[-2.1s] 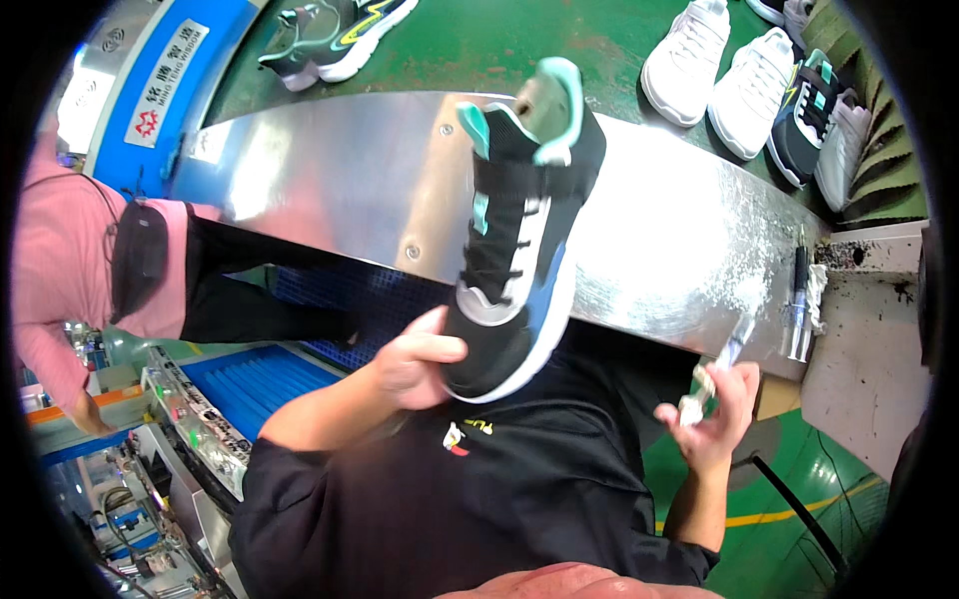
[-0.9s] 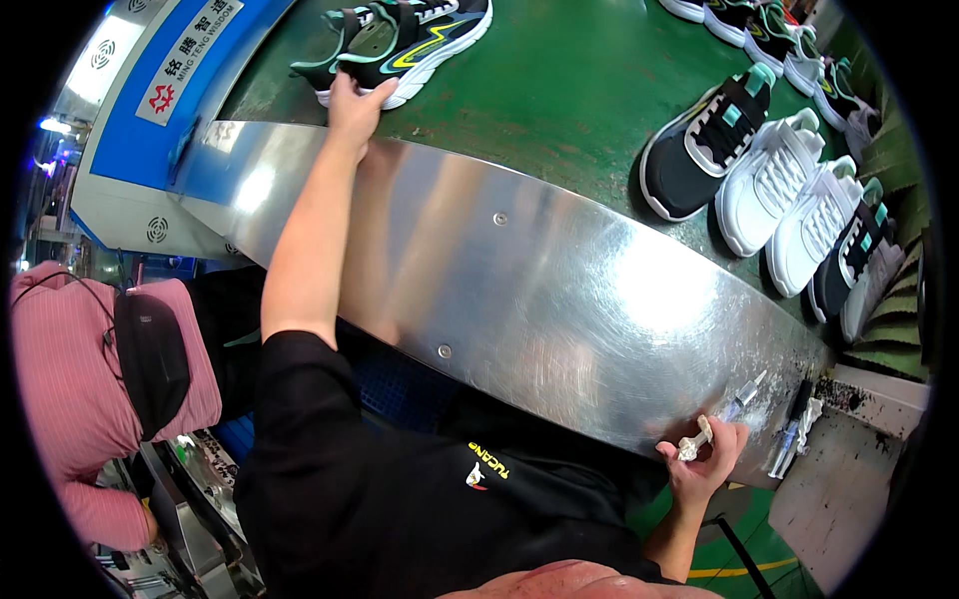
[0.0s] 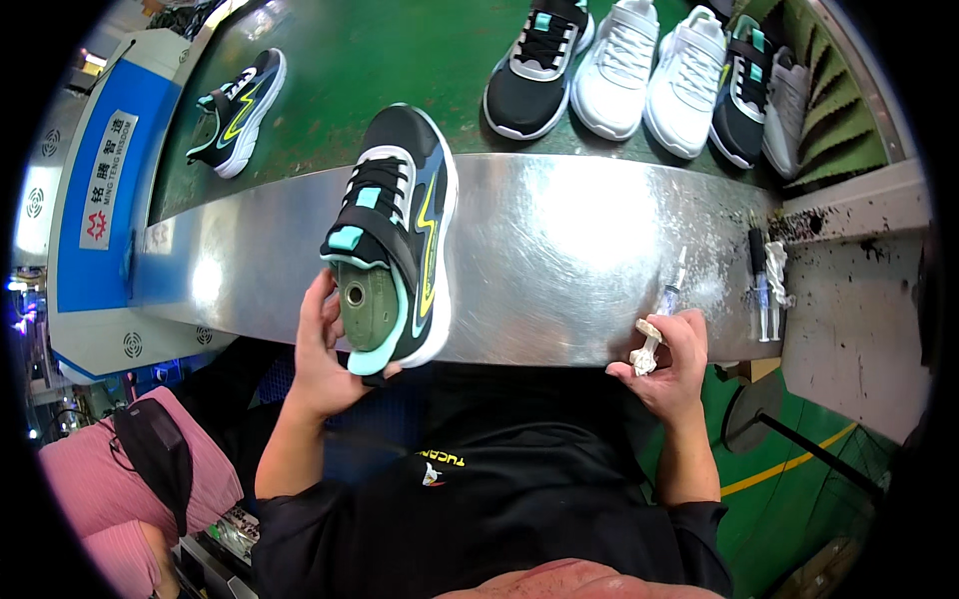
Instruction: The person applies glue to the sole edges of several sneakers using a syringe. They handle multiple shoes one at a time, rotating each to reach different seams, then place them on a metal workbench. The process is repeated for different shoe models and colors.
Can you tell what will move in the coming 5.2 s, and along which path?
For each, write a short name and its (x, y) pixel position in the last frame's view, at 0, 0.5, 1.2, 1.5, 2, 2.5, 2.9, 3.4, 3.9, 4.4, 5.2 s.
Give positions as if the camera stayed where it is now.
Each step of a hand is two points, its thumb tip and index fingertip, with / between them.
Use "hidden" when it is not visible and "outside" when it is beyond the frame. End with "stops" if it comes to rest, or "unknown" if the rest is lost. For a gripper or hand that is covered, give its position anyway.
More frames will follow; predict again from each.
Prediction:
glue syringe with wrapped plunger: (664, 310) (704, 354) (680, 346) (591, 321) (444, 324) (524, 314) (577, 315) (588, 328) (583, 356) (595, 394) (589, 387)
black and mint sneaker with yellow stripe: (390, 232) (398, 232) (389, 286) (271, 312) (211, 330) (277, 307) (379, 275) (426, 261) (427, 258) (437, 275) (411, 281)
left hand: (376, 346)/(320, 261) (378, 125)/(383, 143) (366, 230)/(384, 130) (360, 294)/(389, 149) (380, 337)/(381, 173) (359, 291)/(372, 148) (345, 239)/(371, 145) (318, 195)/(374, 144) (313, 169)/(371, 136) (317, 142)/(361, 119) (302, 188)/(336, 176)
right hand: (609, 369)/(652, 319) (669, 408)/(700, 357) (804, 543)/(738, 412) unknown

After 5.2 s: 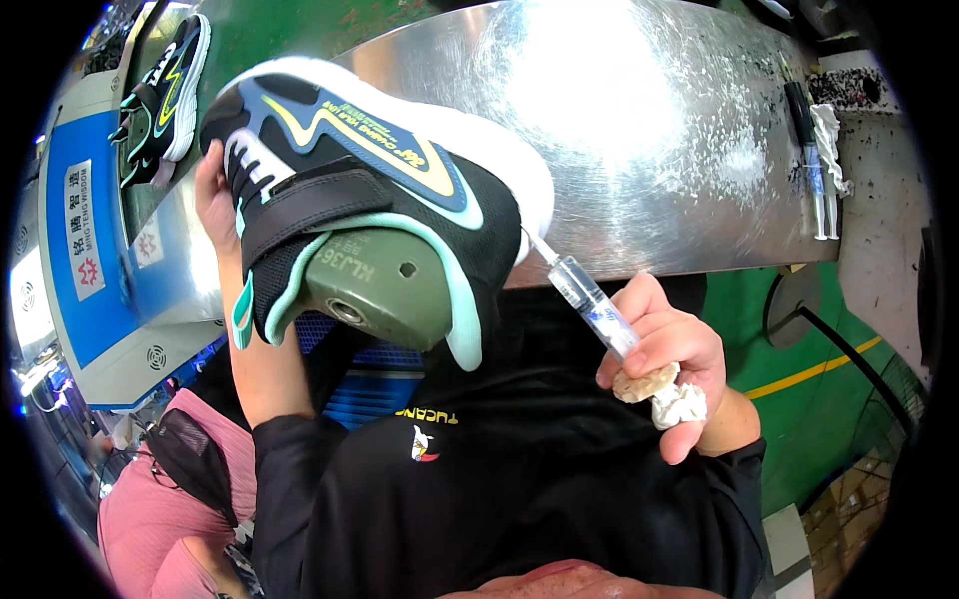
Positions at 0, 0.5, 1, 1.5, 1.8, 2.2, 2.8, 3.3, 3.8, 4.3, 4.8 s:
glue syringe with wrapped plunger: (599, 313) (532, 281) (521, 289) (521, 367) (590, 442) (701, 501) (690, 449) (679, 428) (758, 264) (680, 330) (543, 280)
black and mint sneaker with yellow stripe: (375, 202) (360, 233) (395, 247) (401, 250) (414, 258) (469, 235) (499, 180) (488, 156) (475, 228) (511, 241) (497, 246)
left hand: (213, 150)/(249, 120) (260, 329)/(265, 277) (366, 409)/(395, 325) (408, 413)/(461, 334) (452, 406)/(489, 363) (542, 370)/(588, 329) (612, 301)/(653, 251) (621, 287)/(680, 246) (563, 380)/(584, 363) (594, 394)/(613, 399) (559, 385)/(590, 382)
right hand: (662, 476)/(621, 366) (551, 440)/(540, 339) (538, 457)/(529, 352) (563, 545)/(535, 432) outside/(590, 513) outside/(671, 575) (606, 522)/(637, 499) (618, 476)/(640, 473) (716, 348)/(761, 263) (766, 561)/(731, 394) (632, 569)/(579, 354)

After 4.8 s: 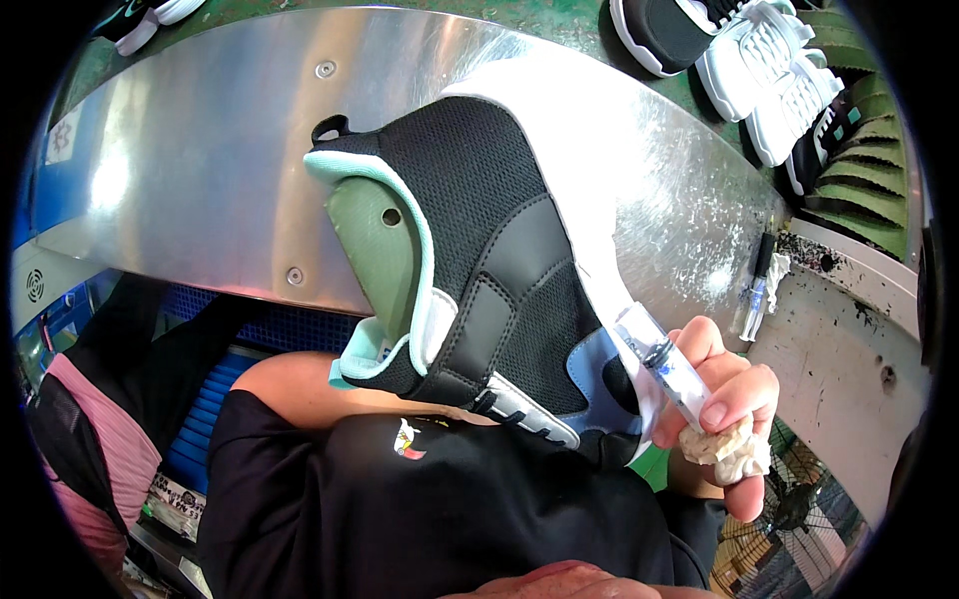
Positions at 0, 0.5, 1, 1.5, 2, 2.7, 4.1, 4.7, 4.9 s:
glue syringe with wrapped plunger: (670, 368) (666, 371) (679, 407) (691, 437) (751, 316) (692, 267) (694, 281) (706, 354) (728, 361)
black and mint sneaker with yellow stripe: (487, 277) (484, 279) (480, 271) (478, 279) (491, 251) outside outside stops
black and mint sneaker with yellow stripe: (174, 7) (174, 7) (174, 7) (174, 7) (174, 7) (174, 7) (328, 60) (382, 104) (521, 140)
left hand: (533, 422)/(552, 420) (529, 428)/(552, 417) (525, 430)/(554, 411) (529, 435)/(563, 406) (477, 425)/(509, 350) outside (286, 243)/(186, 120) outside outside
right hand: (739, 523)/(710, 423) (745, 518)/(705, 421) (747, 542)/(713, 455) (748, 561)/(721, 480) (753, 399)/(757, 320) (635, 316)/(686, 275) (633, 333)/(685, 290) (683, 419)/(698, 345) (698, 477)/(715, 364)

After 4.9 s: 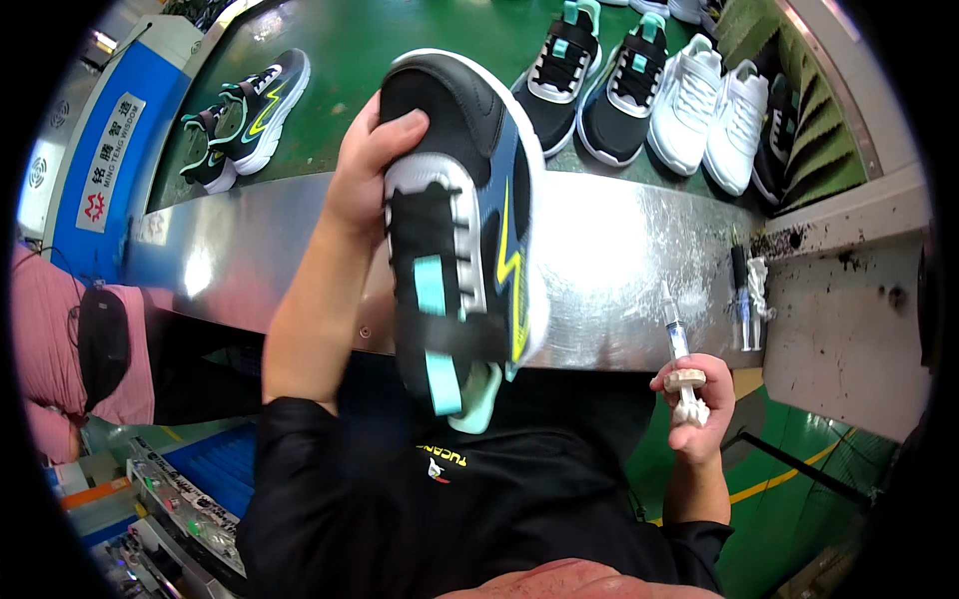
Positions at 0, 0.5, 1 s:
glue syringe with wrapped plunger: (679, 347) (620, 264) (517, 247)
black and mint sneaker with yellow stripe: (462, 232) (447, 264) (437, 277)
left hand: (418, 119)/(436, 98) (399, 253)/(402, 139) (391, 290)/(423, 159)
right hand: (676, 454)/(679, 359) (825, 440)/(683, 261) (822, 471)/(574, 265)

